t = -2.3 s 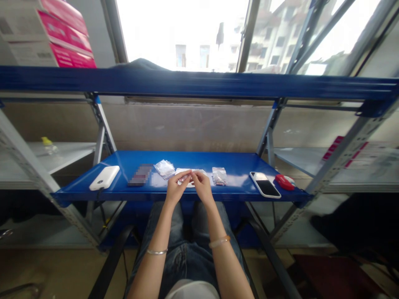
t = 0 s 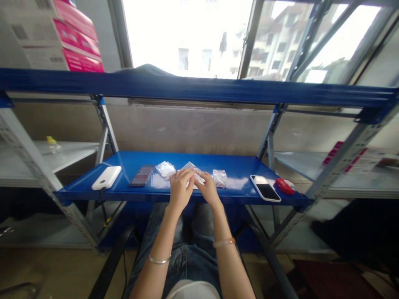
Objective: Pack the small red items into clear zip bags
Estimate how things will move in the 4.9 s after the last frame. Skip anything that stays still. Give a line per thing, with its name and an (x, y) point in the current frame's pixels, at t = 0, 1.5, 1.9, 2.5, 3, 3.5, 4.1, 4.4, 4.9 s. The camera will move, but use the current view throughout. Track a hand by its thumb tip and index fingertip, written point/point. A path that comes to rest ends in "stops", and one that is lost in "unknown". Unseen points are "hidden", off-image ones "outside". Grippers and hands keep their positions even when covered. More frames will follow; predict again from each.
clear zip bag: (191, 170) (175, 177) (179, 180) (181, 181) (176, 184) (177, 186) (178, 183) (180, 182) (178, 187)
small red item: hidden hidden (196, 179) (186, 175) hidden hidden hidden hidden hidden
small red item: hidden hidden hidden hidden hidden (195, 181) (193, 175) (186, 175) hidden
left hand: (193, 177)/(197, 170) (183, 177)/(173, 171) (184, 184)/(178, 174) (188, 184)/(181, 175) (182, 179)/(177, 177) (185, 185)/(178, 184) (186, 185)/(180, 178) (187, 184)/(182, 176) (181, 175)/(180, 173)
right hand: (194, 179)/(193, 170) (201, 179)/(200, 177) (199, 179)/(198, 180) (188, 174)/(187, 174) (199, 181)/(198, 176) (198, 181)/(198, 182) (194, 175)/(194, 176) (187, 175)/(186, 176) (198, 181)/(199, 181)

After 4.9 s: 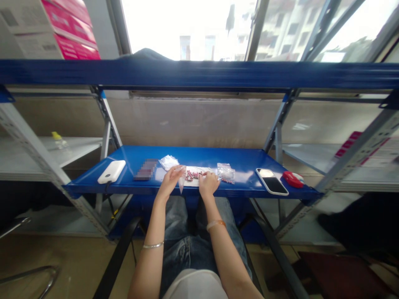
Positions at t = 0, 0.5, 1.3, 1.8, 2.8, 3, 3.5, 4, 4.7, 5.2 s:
small red item: hidden (203, 174) (191, 167) hidden hidden hidden hidden hidden hidden hidden
small red item: hidden hidden hidden hidden hidden hidden (202, 174) (203, 172) (205, 166) (192, 167)
left hand: (185, 169)/(184, 166) (187, 173)/(185, 169) (188, 175)/(187, 169) (187, 176)/(186, 169) (188, 174)/(187, 168) (188, 174)/(188, 167) (189, 175)/(189, 168) (190, 176)/(189, 169) (188, 174)/(189, 167) (191, 178)/(191, 168)
right hand: (202, 175)/(203, 175) (205, 175)/(204, 176) (192, 167)/(191, 169) (204, 174)/(202, 172) (204, 175)/(204, 175) (203, 175)/(204, 176) (204, 174)/(204, 174) (205, 172)/(204, 173) (206, 165)/(206, 167) (193, 167)/(194, 168)

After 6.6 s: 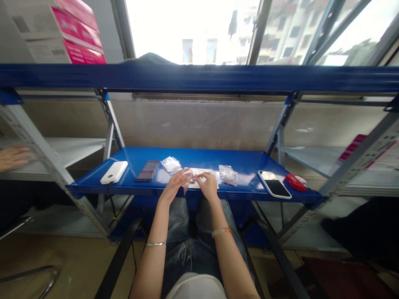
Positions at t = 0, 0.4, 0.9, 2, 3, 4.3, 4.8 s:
small red item: hidden hidden hidden hidden hidden (194, 180) (197, 169)
right hand: (197, 177)/(197, 178) (189, 181)/(190, 180) (191, 180)/(190, 180) (191, 179)/(191, 179) (191, 177)/(190, 178) (195, 181)/(196, 182) (197, 169)/(198, 171)

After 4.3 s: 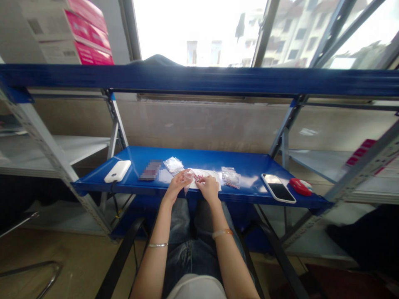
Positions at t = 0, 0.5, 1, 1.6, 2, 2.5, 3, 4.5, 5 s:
clear zip bag: (188, 181) (190, 177) (188, 179) (188, 182) (191, 181) (195, 180) stops
small red item: (196, 181) (199, 170) hidden hidden hidden hidden hidden hidden hidden
left hand: (192, 179)/(191, 170) (195, 182)/(192, 170) (193, 177)/(188, 170) (193, 176)/(186, 170) (191, 173)/(187, 171) (187, 172)/(185, 173) (189, 174)/(187, 174) (192, 174)/(191, 175) (194, 175)/(195, 175)
right hand: (198, 182)/(199, 183) (200, 170)/(201, 172) (190, 179)/(190, 171) (192, 185)/(191, 172) (194, 177)/(194, 172) (200, 171)/(198, 172) (199, 172)/(199, 174) (199, 174)/(199, 175) (198, 175)/(197, 176)

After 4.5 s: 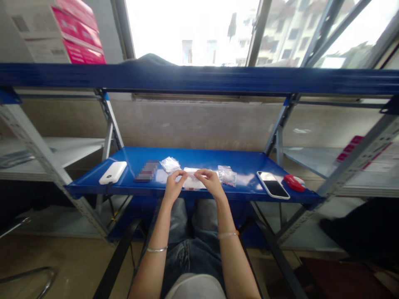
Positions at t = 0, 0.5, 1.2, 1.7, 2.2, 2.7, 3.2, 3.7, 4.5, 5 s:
clear zip bag: (192, 180) (192, 180) (192, 180) (191, 179) (211, 167) (227, 175) stops
left hand: (188, 174)/(188, 175) (190, 174)/(191, 174) (190, 173)/(191, 174) (186, 172)/(186, 171) (196, 175)/(194, 168) (226, 198)/(232, 187) (200, 178)/(203, 172) (167, 178)/(169, 173) (168, 176)/(168, 172) (170, 173)/(169, 169)
right hand: (196, 174)/(195, 175) (194, 175)/(193, 175) (194, 173)/(192, 175) (194, 177)/(190, 178) (215, 172)/(214, 172) (230, 181)/(234, 179) (262, 185)/(274, 183) (263, 184)/(276, 179) (263, 184)/(283, 179) (263, 185)/(282, 180)

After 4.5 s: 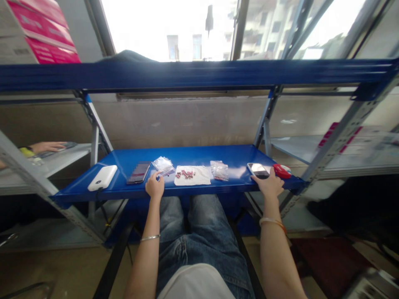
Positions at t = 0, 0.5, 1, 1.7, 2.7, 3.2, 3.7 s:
left hand: (161, 176)/(161, 172) (162, 173)/(161, 169) (164, 173)/(160, 173) (170, 181)/(172, 178) (171, 210)/(166, 213) (168, 221)/(170, 220) (170, 227)/(173, 225)
right hand: (253, 174)/(271, 168) (253, 175)/(271, 169) (253, 174)/(270, 174) (250, 169)/(262, 171) (241, 164)/(261, 160) (243, 167)/(260, 163) (249, 169)/(272, 167)

